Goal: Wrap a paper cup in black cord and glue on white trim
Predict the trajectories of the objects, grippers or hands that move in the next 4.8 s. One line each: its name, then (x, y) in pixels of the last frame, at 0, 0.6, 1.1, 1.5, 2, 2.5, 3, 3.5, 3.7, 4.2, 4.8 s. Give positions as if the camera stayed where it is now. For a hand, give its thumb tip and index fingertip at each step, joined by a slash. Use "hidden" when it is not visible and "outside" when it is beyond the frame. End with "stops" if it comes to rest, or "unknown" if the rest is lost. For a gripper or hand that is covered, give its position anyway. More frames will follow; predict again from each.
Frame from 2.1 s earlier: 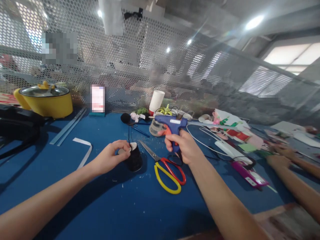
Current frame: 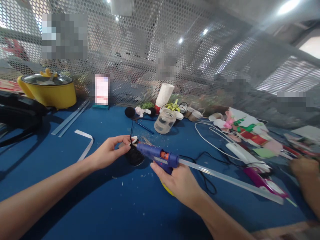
blue hot glue gun: (162, 157) (163, 154) (164, 151) (164, 152) (164, 149) (165, 147) (163, 154) (165, 146) (164, 145) (166, 147) (181, 114)
right hand: (153, 163)/(153, 162) (154, 160)/(155, 162) (155, 158)/(156, 161) (154, 158)/(155, 161) (155, 158)/(157, 162) (156, 154)/(165, 169) (152, 161)/(154, 164) (157, 153)/(166, 168) (156, 152)/(165, 167) (157, 154)/(164, 167) (175, 115)/(176, 122)

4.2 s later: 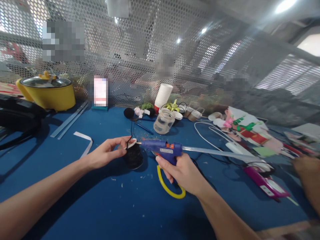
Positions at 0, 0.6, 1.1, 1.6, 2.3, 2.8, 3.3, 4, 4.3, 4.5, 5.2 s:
paper cup wrapped in black cord: (133, 155) (133, 155) (132, 155) (134, 159) (134, 160) (135, 163) (135, 165) (131, 165) (130, 168) stops
blue hot glue gun: (165, 149) (179, 115) (174, 115) stops
left hand: (129, 149)/(124, 153) (129, 148)/(123, 152) (128, 149)/(123, 152) (129, 152)/(125, 155) (131, 152)/(129, 153) (132, 151)/(128, 155) (130, 154)/(129, 158) (132, 160)/(131, 155) (137, 159)/(133, 161) (136, 157)/(131, 159) (133, 158)/(131, 163)
right hand: (156, 156)/(163, 169) (173, 115)/(175, 123) (175, 109)/(175, 119) (122, 132)/(130, 149) (124, 142)/(128, 146) (144, 142)/(143, 140) (145, 145)/(147, 148) (141, 149)/(143, 152) (139, 151)/(141, 155) (141, 151)/(143, 154) (137, 131)/(137, 126)

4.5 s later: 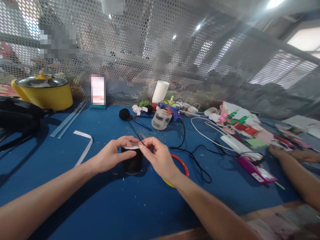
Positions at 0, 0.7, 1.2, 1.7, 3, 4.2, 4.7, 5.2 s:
paper cup wrapped in black cord: (132, 161) (131, 162) (126, 176) (123, 185) (130, 157) (128, 153) stops
blue hot glue gun: (170, 110) (170, 110) (170, 110) (170, 110) (176, 98) (156, 149) stops
ball of black cord: (125, 115) (125, 115) (122, 114) (124, 106) (128, 107) stops
left hand: (136, 152)/(131, 154) (133, 153)/(132, 157) (130, 165)/(128, 169) (129, 176)/(127, 177) (129, 151)/(125, 155) (127, 145)/(122, 151) stops
right hand: (141, 146)/(143, 149) (136, 128)/(136, 122) (118, 112)/(120, 113) (119, 107)/(122, 107) (169, 106)/(172, 107) (149, 156)/(156, 168) unknown

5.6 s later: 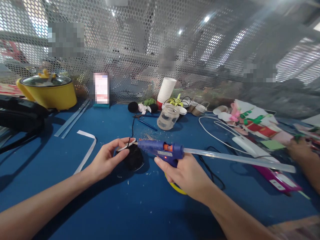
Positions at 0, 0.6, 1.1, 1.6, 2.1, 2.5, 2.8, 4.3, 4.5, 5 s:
right hand: (155, 159)/(165, 172) (154, 160)/(165, 178) (154, 158)/(167, 175) (154, 157)/(165, 172) (154, 157)/(167, 174) (154, 154)/(167, 172) (154, 154)/(168, 172) (154, 155)/(165, 169) (154, 156)/(167, 171) (152, 161)/(169, 179)

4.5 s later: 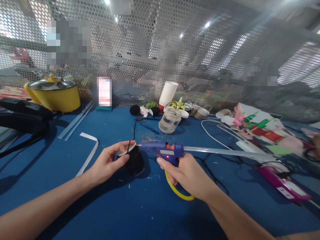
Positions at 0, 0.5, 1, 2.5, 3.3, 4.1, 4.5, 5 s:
paper cup wrapped in black cord: (134, 160) (134, 161) (135, 160) (132, 160) (135, 162) (140, 169) (139, 170) (138, 172)
blue hot glue gun: (166, 149) (164, 156) (167, 151) (181, 114) stops
left hand: (133, 153)/(124, 159) (132, 153)/(124, 158) (133, 154)/(124, 158) (132, 155)/(123, 160) (132, 162)/(127, 164) (136, 161)/(129, 164) (135, 161)/(129, 164) (140, 167)/(136, 163)
right hand: (157, 159)/(169, 175) (154, 165)/(172, 184) (158, 161)/(173, 181) (180, 105)/(177, 116) (134, 143)/(134, 148) (149, 150)/(152, 153) (147, 150)/(151, 152) (145, 151)/(149, 155)

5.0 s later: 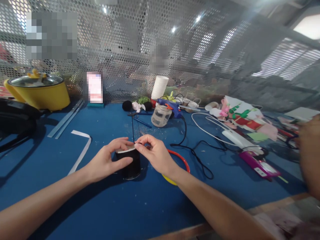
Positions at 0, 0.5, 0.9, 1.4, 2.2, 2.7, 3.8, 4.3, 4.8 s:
paper cup wrapped in black cord: (130, 164) (134, 159) (133, 160) (133, 162) (133, 159) (132, 155) (132, 147) stops
blue hot glue gun: (170, 107) (170, 107) (170, 107) (170, 107) (170, 107) (168, 106) (163, 138) (158, 146) (158, 146)
left hand: (131, 159)/(128, 156) (138, 149)/(136, 154) (135, 151)/(132, 154) (134, 150)/(131, 154) (135, 149)/(129, 154) (133, 148)/(128, 151) (130, 141)/(124, 145) stops
right hand: (136, 144)/(140, 147) (141, 141)/(142, 144) (139, 142)/(141, 146) (138, 146)/(140, 150) (126, 123)/(130, 128) (167, 102)/(171, 111) (152, 146)/(158, 156) (150, 153)/(153, 159) (150, 154)/(158, 163)

